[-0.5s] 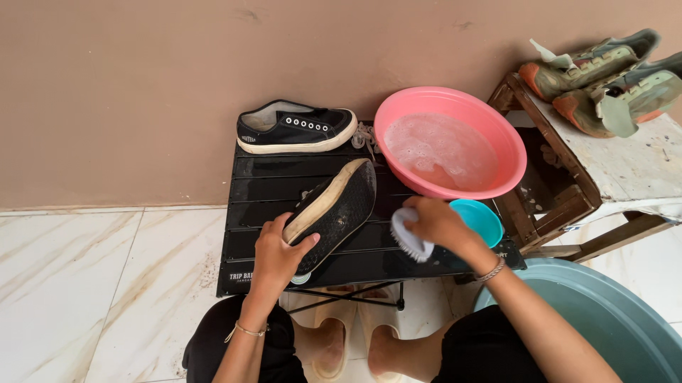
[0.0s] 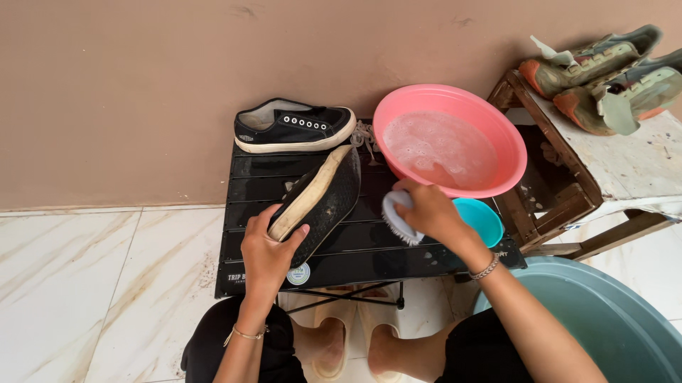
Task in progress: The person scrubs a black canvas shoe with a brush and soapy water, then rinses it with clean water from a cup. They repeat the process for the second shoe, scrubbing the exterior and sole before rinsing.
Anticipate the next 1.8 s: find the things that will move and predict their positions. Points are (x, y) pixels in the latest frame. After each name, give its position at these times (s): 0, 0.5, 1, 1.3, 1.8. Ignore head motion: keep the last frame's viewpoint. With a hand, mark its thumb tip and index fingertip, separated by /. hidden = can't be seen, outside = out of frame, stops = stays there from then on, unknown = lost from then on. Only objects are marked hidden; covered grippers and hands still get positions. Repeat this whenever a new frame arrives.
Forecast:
black canvas shoe: (318, 204) (331, 212) stops
pale lavender scrub brush: (402, 217) (419, 246) (422, 251) (422, 251) (412, 235)
left hand: (307, 228)/(280, 207) (317, 231)/(294, 213) (315, 230)/(291, 211) stops
right hand: (396, 206)/(395, 190) (405, 229)/(405, 216) (401, 216)/(405, 212) (395, 205)/(399, 202) (418, 237)/(418, 233)

